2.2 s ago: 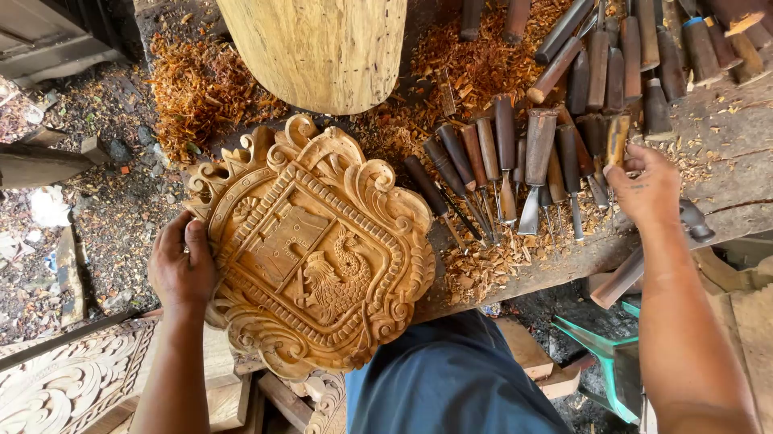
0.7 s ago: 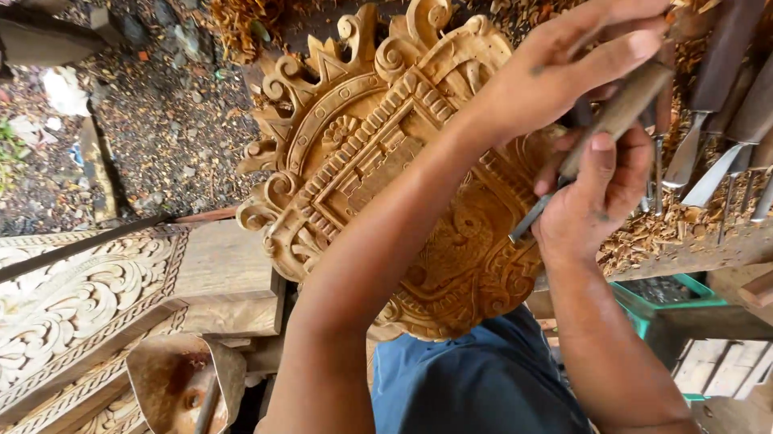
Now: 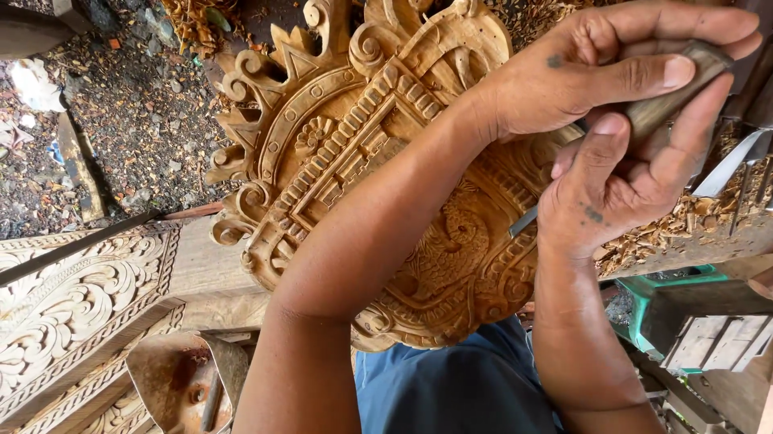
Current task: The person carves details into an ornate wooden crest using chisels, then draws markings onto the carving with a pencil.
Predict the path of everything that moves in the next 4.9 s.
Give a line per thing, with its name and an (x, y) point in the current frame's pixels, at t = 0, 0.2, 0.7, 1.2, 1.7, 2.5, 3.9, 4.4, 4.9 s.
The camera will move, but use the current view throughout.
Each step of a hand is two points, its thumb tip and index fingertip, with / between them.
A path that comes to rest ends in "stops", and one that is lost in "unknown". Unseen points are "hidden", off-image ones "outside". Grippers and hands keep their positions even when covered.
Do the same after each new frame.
wooden-handled carving chisel: (622, 130) (619, 133) (610, 136) (602, 151) (601, 146) (590, 168) (599, 150) (651, 189) (624, 330)
left hand: (673, 72)/(717, 41) (667, 69)/(713, 46) (669, 72)/(715, 46) (669, 93)/(709, 74) (677, 81)/(713, 70) (673, 101)/(667, 103) (698, 77)/(687, 85) (666, 35)/(663, 49) (605, 357)/(617, 314)
right hand: (619, 131)/(708, 93) (611, 126)/(699, 98) (609, 125)/(691, 102) (605, 139)/(692, 112) (599, 135)/(688, 114) (585, 152)/(666, 130) (601, 140)/(671, 112) (690, 163)/(707, 121) (649, 353)/(669, 326)

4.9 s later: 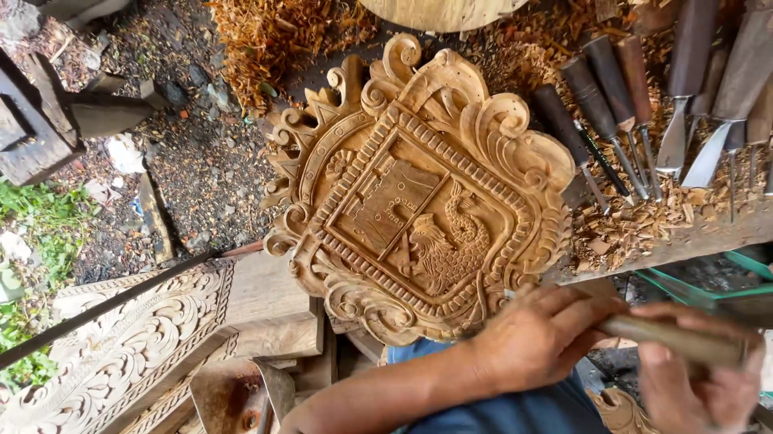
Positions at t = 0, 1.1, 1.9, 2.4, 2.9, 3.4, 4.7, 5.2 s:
wooden-handled carving chisel: (628, 327) (515, 364) (558, 180) (551, 180) (501, 186) (491, 190) (475, 214) (463, 230)
left hand: (607, 348)/(614, 307) (526, 377)/(557, 356) (365, 305)/(358, 292) (389, 301)/(382, 287) (393, 296)/(386, 284) (395, 295)/(387, 288) stops
right hand: (657, 351)/(676, 326) (503, 399)/(501, 351) (595, 163)/(577, 136) (562, 174)/(580, 132) (507, 184)/(514, 141) (487, 190)/(495, 150) (456, 223)/(459, 184) (460, 252)/(453, 190)

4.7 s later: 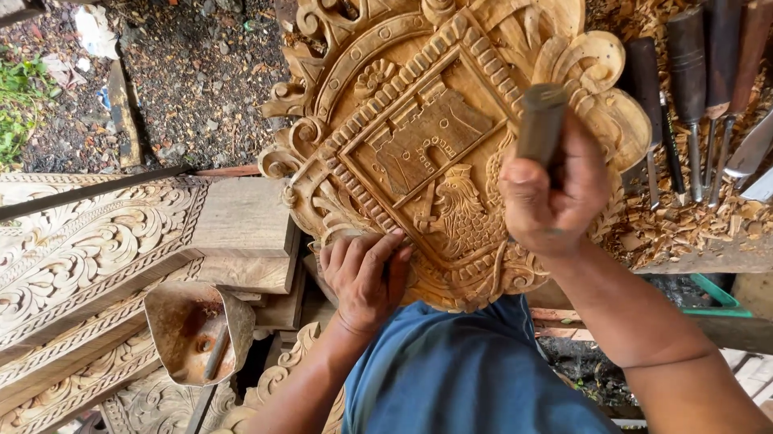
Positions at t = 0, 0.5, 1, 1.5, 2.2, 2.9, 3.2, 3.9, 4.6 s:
wooden-handled carving chisel: (534, 157) (517, 172) (535, 150) (622, 176) (627, 291) (622, 281) (627, 290) (628, 296) (623, 296)
left hand: (406, 243)/(400, 231) (407, 241)/(399, 229) (405, 243)/(399, 235) (409, 246)/(401, 236) (620, 316)/(655, 273) (638, 316)/(640, 252) (638, 317)/(635, 254) (641, 337)/(626, 275) (637, 336)/(628, 273)
right hand: (509, 164)/(521, 117) (508, 198)/(515, 122) (539, 162)/(521, 95) (616, 195)/(611, 141) (655, 317)/(650, 281) (652, 307)/(641, 267) (724, 330)/(707, 286) (749, 366)/(730, 325) (734, 368)/(723, 335)

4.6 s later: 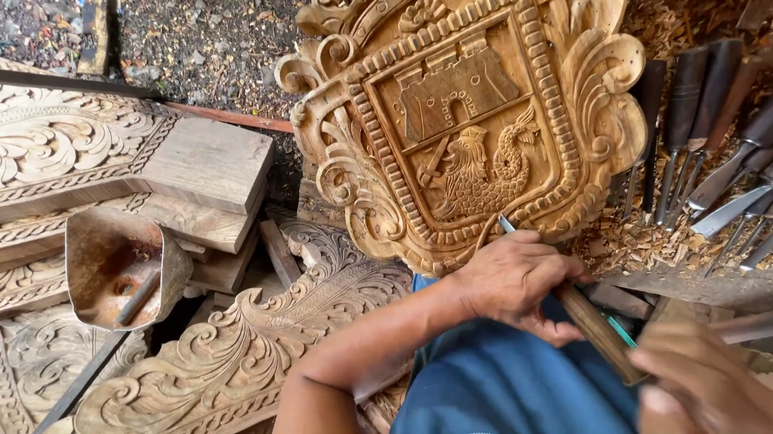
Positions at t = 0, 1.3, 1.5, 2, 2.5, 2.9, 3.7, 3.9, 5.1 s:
wooden-handled carving chisel: (571, 298) (426, 223) (409, 218) (493, 255) (597, 301) (612, 300) (582, 301) (579, 299) (585, 306)
left hand: (574, 336)/(581, 277) (469, 217)/(452, 214) (476, 210)/(468, 200) (479, 205)/(483, 188) (561, 296)/(599, 277) (585, 294)/(617, 268) (580, 329)/(594, 282) (582, 328)/(592, 280) (577, 330)/(592, 288)
right hand: (646, 382)/(645, 349) (501, 183)/(477, 165) (405, 220)/(403, 201) (370, 229)/(349, 207) (641, 283)/(609, 268) (621, 333)/(620, 286) (605, 365)/(586, 298) (609, 355)/(589, 296) (587, 337)/(595, 302)

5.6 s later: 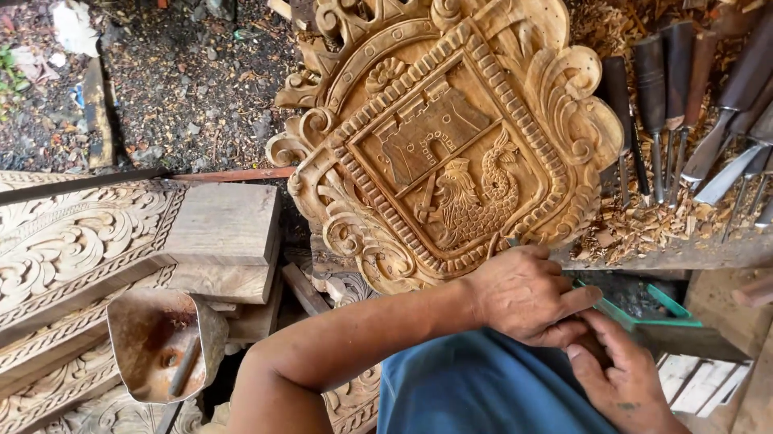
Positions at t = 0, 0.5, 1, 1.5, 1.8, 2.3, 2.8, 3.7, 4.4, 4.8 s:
wooden-handled carving chisel: (572, 325) (552, 340) (546, 337) (546, 339) (544, 342) (543, 344) (541, 343) (560, 315) (577, 247) (585, 236)
left hand: (577, 331)/(585, 292) (558, 342)/(557, 316) (548, 340)/(546, 315) (547, 338)/(537, 317) (548, 343)/(541, 322) (549, 345)/(551, 322) (546, 341)/(571, 315) (565, 322)/(534, 308) (596, 274)/(589, 220) (600, 259)/(588, 207)
right hand: (573, 347)/(574, 308) (558, 374)/(565, 330) (545, 377)/(556, 337) (540, 378)/(552, 336) (544, 383)/(550, 337) (540, 385)/(549, 336) (533, 383)/(545, 336) (562, 337)/(547, 299) (612, 253)/(582, 229) (618, 234)/(587, 217)

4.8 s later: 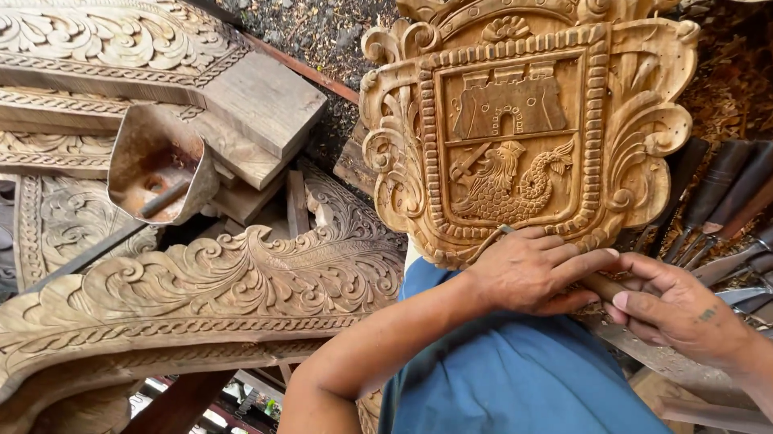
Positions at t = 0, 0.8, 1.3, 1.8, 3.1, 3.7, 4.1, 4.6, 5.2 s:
wooden-handled carving chisel: (589, 280) (591, 271) (592, 267) (593, 264) (585, 253) (588, 268) (588, 262) (590, 251) (576, 249)
left hand: (593, 300)/(613, 250) (595, 286)/(608, 237) (591, 276)/(606, 230) (595, 272)/(606, 228) (587, 259)/(589, 218) (587, 272)/(598, 230) (587, 264)/(594, 221) (585, 250)/(584, 203) (571, 248)/(568, 198)
right hand: (616, 297)/(598, 271) (616, 286)/(593, 261) (628, 283)/(604, 262) (626, 281)/(601, 261) (620, 266)/(596, 249) (626, 291)/(596, 272) (624, 281)/(600, 262) (642, 261)/(612, 244) (610, 261)/(587, 249)

